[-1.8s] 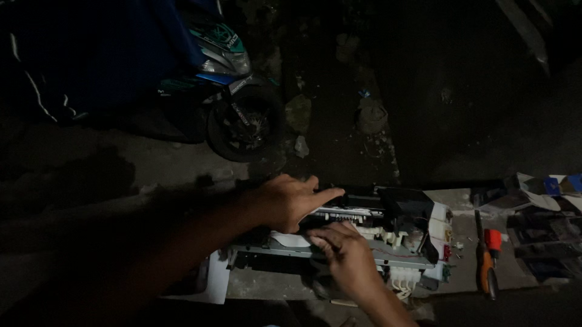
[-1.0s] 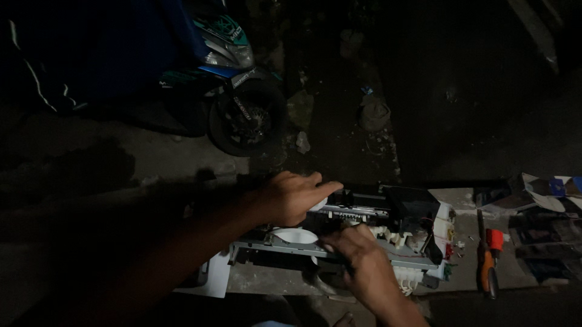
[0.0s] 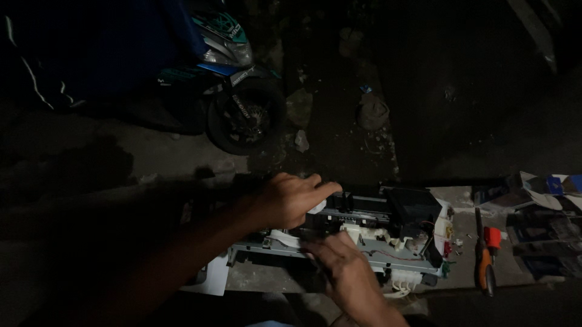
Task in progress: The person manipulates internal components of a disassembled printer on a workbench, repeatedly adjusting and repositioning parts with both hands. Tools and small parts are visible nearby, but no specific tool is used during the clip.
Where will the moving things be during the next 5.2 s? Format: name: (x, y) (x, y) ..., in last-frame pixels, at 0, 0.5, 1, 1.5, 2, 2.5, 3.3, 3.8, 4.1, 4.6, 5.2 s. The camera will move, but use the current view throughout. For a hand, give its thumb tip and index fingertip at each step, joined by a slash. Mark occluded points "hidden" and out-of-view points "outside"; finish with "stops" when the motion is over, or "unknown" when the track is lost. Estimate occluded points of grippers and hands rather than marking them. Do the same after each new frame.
small dark brush: (304, 246) (308, 247) (319, 248) (326, 251) (311, 252) (321, 246) (332, 232) (317, 228) (325, 230) (332, 228) (301, 230)
right hand: (328, 273)/(310, 245) (323, 264)/(309, 241) (338, 276)/(319, 246) (343, 279)/(327, 245) (328, 272)/(320, 249) (329, 271)/(318, 243) (334, 242)/(333, 232) (322, 236)/(322, 230) (332, 242)/(329, 230) (335, 253)/(327, 227) (304, 238)/(300, 232)

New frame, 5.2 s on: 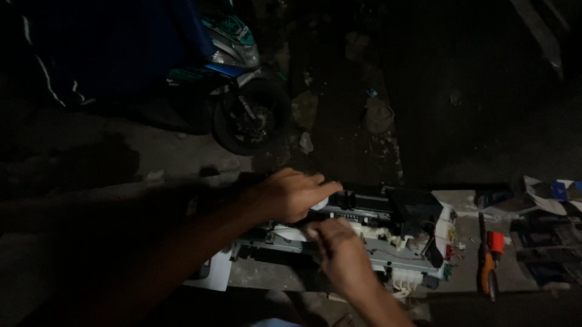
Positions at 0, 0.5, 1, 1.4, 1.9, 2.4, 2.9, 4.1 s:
small dark brush: (308, 229) (293, 231) (302, 227) (288, 234) (287, 233) (349, 230) (318, 260) (413, 234)
left hand: (301, 202)/(338, 187) (302, 205)/(341, 184) (302, 208)/(339, 187) (304, 209)/(338, 189) (311, 211)/(341, 188) (306, 207)/(338, 190) stops
right hand: (311, 236)/(307, 230) (302, 240)/(297, 231) (313, 245)/(303, 227) (300, 243)/(293, 231) (301, 252)/(288, 232) (359, 242)/(357, 233) (330, 273)/(327, 263) (419, 242)/(412, 238)

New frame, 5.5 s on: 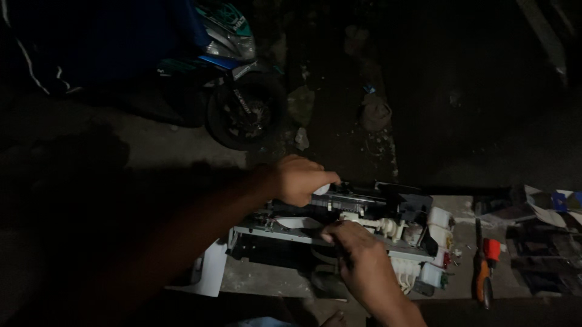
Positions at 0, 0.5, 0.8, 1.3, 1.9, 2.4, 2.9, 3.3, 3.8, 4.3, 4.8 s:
small dark brush: (323, 233) (317, 232) (297, 240) (330, 239) (329, 236) (322, 295) (317, 293) (311, 294) (313, 291) (335, 237) (426, 229)
right hand: (334, 251)/(323, 233) (326, 248)/(320, 233) (308, 255)/(301, 242) (337, 253)/(336, 244) (329, 254)/(329, 238) (308, 256)/(296, 224) (305, 248)/(291, 226) (302, 250)/(295, 229) (304, 249)/(294, 230) (356, 230)/(340, 231) (433, 241)/(428, 238)

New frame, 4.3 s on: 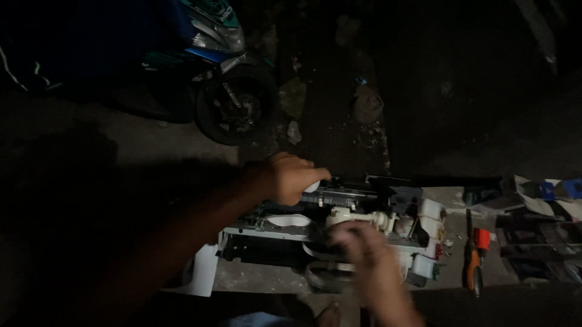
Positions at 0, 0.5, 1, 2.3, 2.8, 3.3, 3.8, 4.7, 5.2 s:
small dark brush: (330, 233) (421, 222) (392, 221) (317, 245) (381, 255) (414, 264) (356, 230) (299, 217) (292, 213)
right hand: (351, 225)/(335, 226) (428, 234)/(423, 231) (407, 233)/(404, 229) (327, 251)/(320, 244) (387, 262)/(382, 265) (423, 268)/(417, 273) (378, 244)/(374, 238) (308, 225)/(304, 213) (299, 222)/(297, 213)

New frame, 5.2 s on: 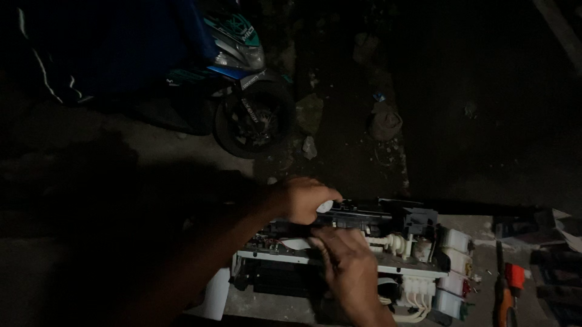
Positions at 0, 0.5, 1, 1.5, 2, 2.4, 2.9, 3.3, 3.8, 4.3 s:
disassembled printer: (336, 256) (337, 255) (336, 256) (334, 255) (332, 248) (332, 246) (330, 250) stops
white tissue wad: (325, 206) (326, 206) (326, 207) (324, 206) (320, 193) (320, 191) (319, 193) (315, 196) (308, 185) (306, 188)
small dark brush: (309, 235) (293, 233) (306, 236) (313, 235) (385, 269) (387, 245) (412, 259) (379, 299) (389, 265) (357, 265)
left hand: (309, 214)/(337, 199) (308, 214)/(337, 199) (311, 210)/(341, 199) (310, 213)/(341, 198) (312, 213)/(333, 193) (312, 211)/(331, 198) (313, 214)/(331, 201) (316, 217)/(327, 201) (323, 205)/(320, 186) (316, 207)/(315, 198)
right hand: (316, 245)/(315, 235) (297, 245)/(294, 233) (316, 245)/(315, 235) (322, 247)/(316, 230) (396, 280)/(391, 275) (407, 271)/(402, 256) (429, 273)/(420, 266) (386, 310)/(387, 300) (399, 298)/(391, 272) (362, 283)/(360, 264)

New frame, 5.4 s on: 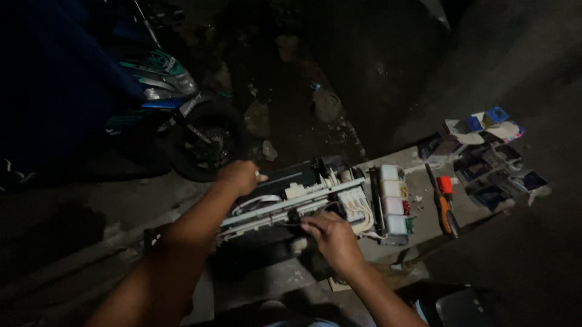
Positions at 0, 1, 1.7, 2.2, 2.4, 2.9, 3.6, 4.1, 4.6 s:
white tissue wad: (257, 174) (267, 209) (266, 207) (265, 205) (264, 206) (258, 202) (251, 202) stops
small dark brush: (299, 221) (331, 223) (319, 215) (292, 223) (320, 213) (290, 246) (260, 234) (246, 234) (238, 234)
left hand: (267, 180)/(255, 180) (267, 218)/(267, 207) (264, 219)/(262, 208) (262, 217)/(268, 207) (263, 218)/(268, 208) (258, 214)/(261, 208) (250, 214)/(256, 208) (249, 216)/(254, 207) (249, 216)/(250, 210)
right hand: (311, 224)/(311, 217) (325, 226)/(331, 231) (311, 231)/(312, 227) (303, 235)/(300, 233) (318, 223)/(316, 223) (294, 244)/(300, 248) (254, 248)/(258, 238) (245, 251)/(249, 235) (249, 257)/(246, 237)

